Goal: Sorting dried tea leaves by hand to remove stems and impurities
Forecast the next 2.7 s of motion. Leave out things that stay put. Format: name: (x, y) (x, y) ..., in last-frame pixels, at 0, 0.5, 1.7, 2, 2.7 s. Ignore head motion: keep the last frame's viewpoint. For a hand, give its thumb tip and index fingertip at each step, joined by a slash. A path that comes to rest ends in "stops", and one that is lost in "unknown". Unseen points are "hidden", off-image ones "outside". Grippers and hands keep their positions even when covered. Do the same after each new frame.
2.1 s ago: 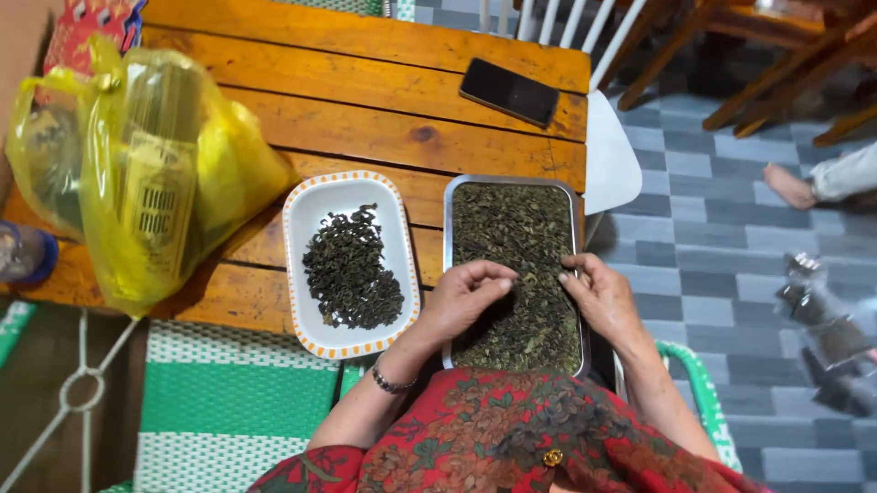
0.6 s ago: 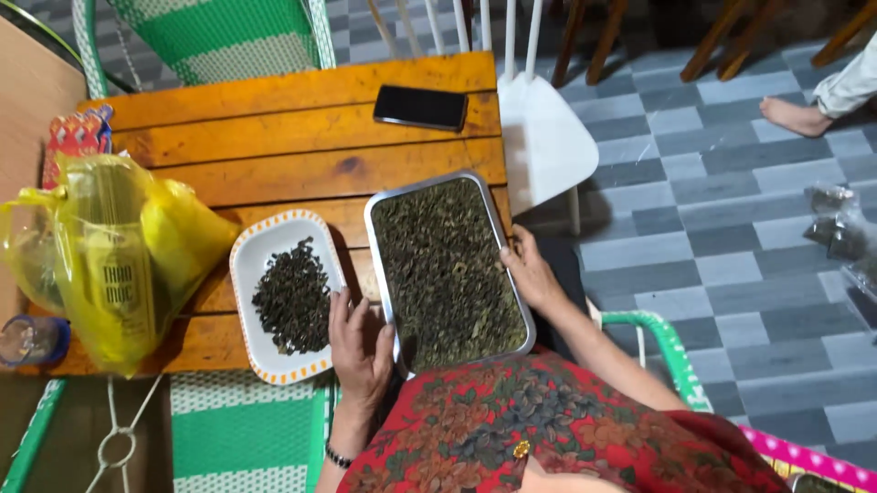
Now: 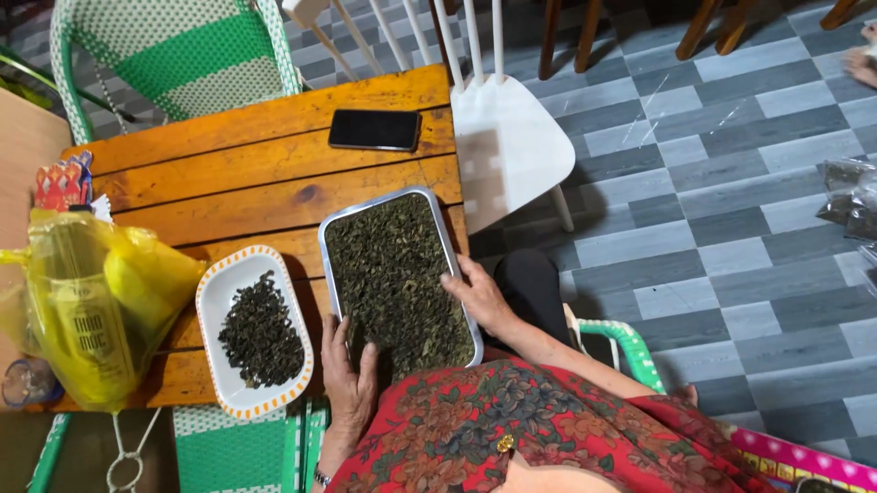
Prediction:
metal tray of dried tea leaves: (397, 290) (398, 279) (374, 286) (372, 277) (372, 277)
left hand: (369, 348)/(345, 319) (370, 340)/(339, 311) (346, 290)/(313, 258) (355, 289)/(322, 255) (359, 293)/(330, 256)
right hand: (444, 276)/(441, 259) (445, 272)/(447, 249) (414, 274)/(431, 242) stops

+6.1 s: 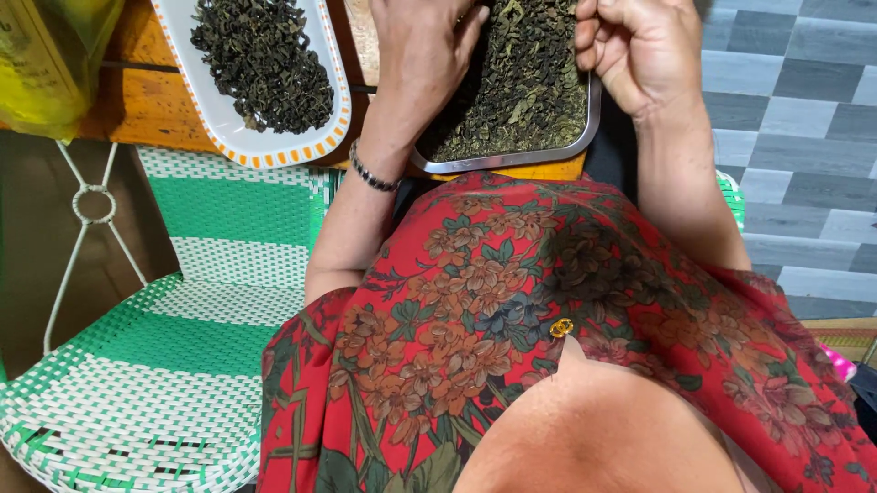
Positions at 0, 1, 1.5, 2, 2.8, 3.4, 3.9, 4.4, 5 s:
left hand: (479, 13)/(471, 1) outside outside outside (492, 34)/(483, 21) outside outside outside/(444, 8) (496, 63)/(494, 40)
right hand: (593, 8)/(590, 5) (597, 13)/outside (597, 14)/(595, 2) (598, 15)/(597, 2) (601, 19)/(599, 6) (601, 19)/(598, 6) (599, 18)/(597, 8) (604, 11)/outside (540, 42)/(529, 20)

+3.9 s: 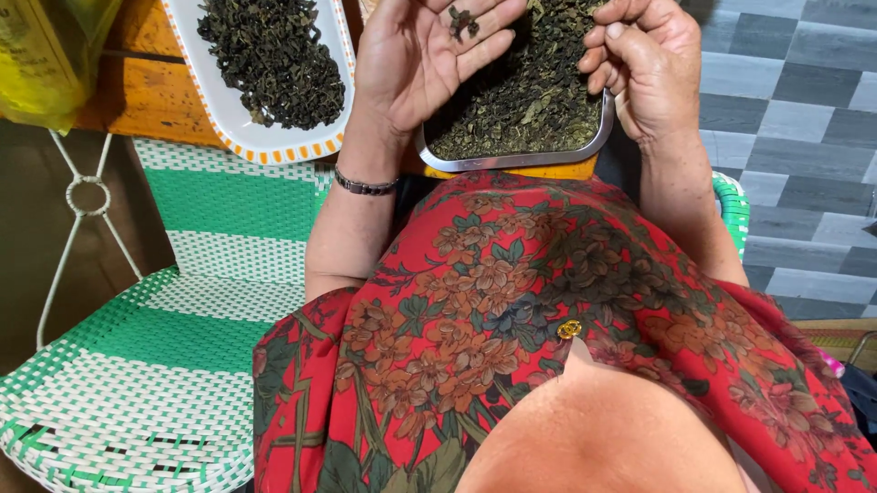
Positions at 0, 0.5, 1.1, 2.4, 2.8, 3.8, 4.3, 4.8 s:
metal tray of dried tea leaves: (518, 68) (518, 68) (518, 68) (494, 53) (485, 54) (488, 70) stops
left hand: outside outside/(449, 14) (500, 69)/(497, 45) (430, 131)/(388, 79) (424, 131)/(413, 95) (439, 82)/(437, 76) (461, 69)/(457, 61) (415, 39)/(411, 44)
right hand: (604, 27)/(602, 17) (609, 20)/(607, 9) (545, 49)/(534, 27) (512, 45)/(503, 39) (489, 61)/(495, 56) (537, 34)/(527, 45) (530, 43)/(530, 54) (481, 69)/(464, 52)

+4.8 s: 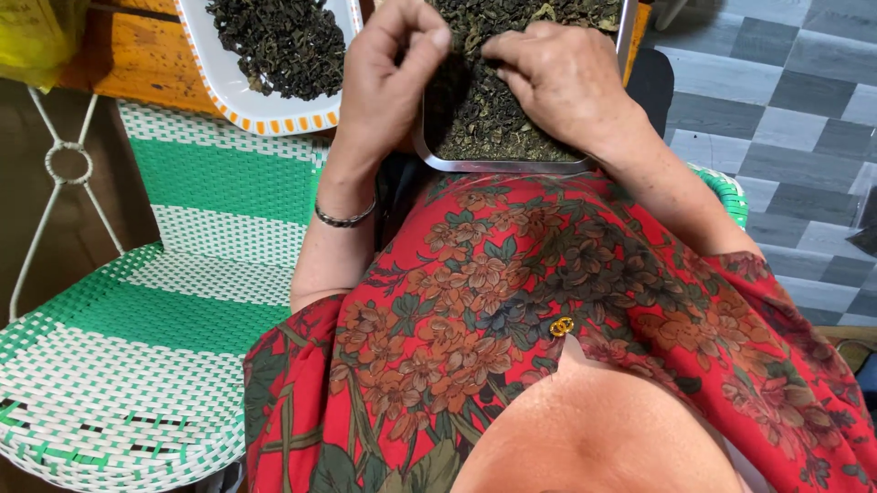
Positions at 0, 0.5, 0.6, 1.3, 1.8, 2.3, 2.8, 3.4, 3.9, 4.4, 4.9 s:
small bunch of picked tea leaves: hidden hidden hidden hidden (579, 72) (581, 72) (581, 67) (586, 69) (591, 70) (601, 67) hidden
left hand: (444, 34)/(440, 39) (424, 32)/(428, 10) (430, 15)/outside (449, 17)/(453, 10) outside outside outside outside outside outside outside
right hand: (503, 68)/(487, 49) (530, 51)/(533, 47) (553, 40)/(557, 30) (565, 58)/(563, 45) (573, 41)/(566, 38) (578, 34)/(567, 30) (577, 32)/(566, 30) (584, 30)/(576, 30) (590, 31)/(581, 27) (600, 23)/(587, 18) outside

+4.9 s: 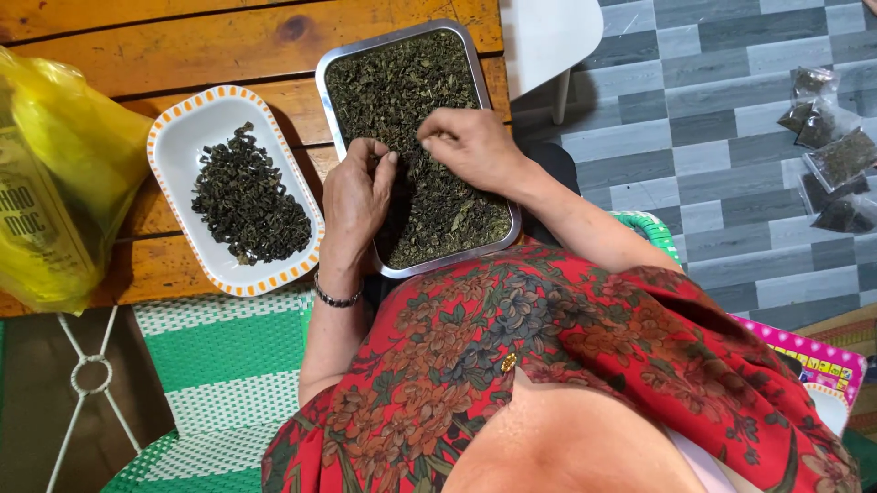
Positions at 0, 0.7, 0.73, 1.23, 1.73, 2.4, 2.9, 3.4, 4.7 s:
small bunch of picked tea leaves: hidden hidden hidden hidden (453, 145) (454, 146) hidden hidden (463, 161)
left hand: (392, 155)/(387, 154) (374, 161)/(374, 163) (374, 161)/(373, 163) (364, 163)/(371, 171) (370, 173)/(374, 180) (368, 184)/(369, 179) (372, 192)/(365, 186) (370, 190)/(366, 183) (390, 165)/(382, 162)
right hand: (424, 139)/(417, 136) (412, 151)/(409, 146) (412, 151)/(409, 145) (413, 139)/(423, 135) (427, 123)/(442, 129) (440, 135)/(436, 132) (437, 138)/(461, 137) (429, 141)/(449, 147) (447, 136)/(448, 155)

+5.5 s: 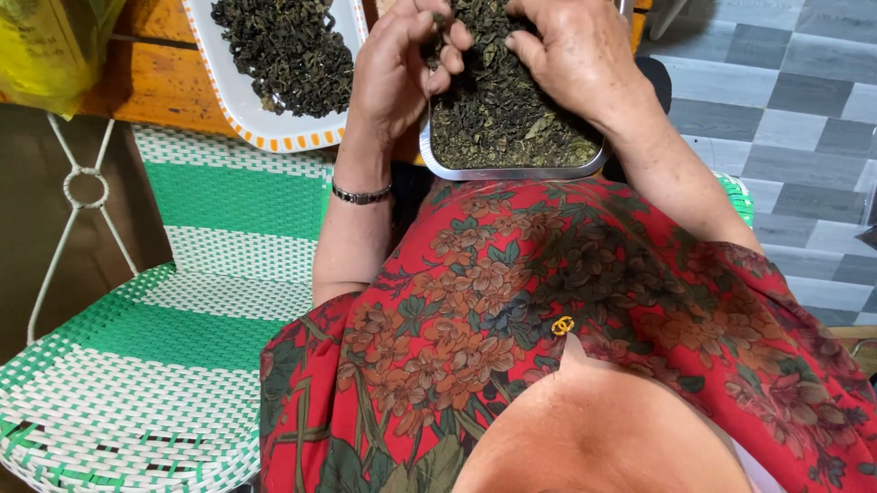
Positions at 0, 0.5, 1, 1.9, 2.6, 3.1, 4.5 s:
small bunch of picked tea leaves: (433, 55) hidden hidden hidden hidden hidden (470, 23)
small bunch of picked tea leaves: hidden hidden (593, 48) (608, 38) (613, 30) (612, 32) hidden
left hand: (430, 18)/(446, 12) (460, 39)/(463, 27) (509, 57)/(502, 55) (512, 50)/(498, 51) (531, 16)/(518, 30) outside outside
right hand: (513, 37)/(514, 12) (551, 13)/(557, 23) outside/(574, 27) outside/(583, 13) outside/(587, 14) outside (546, 48)/outside

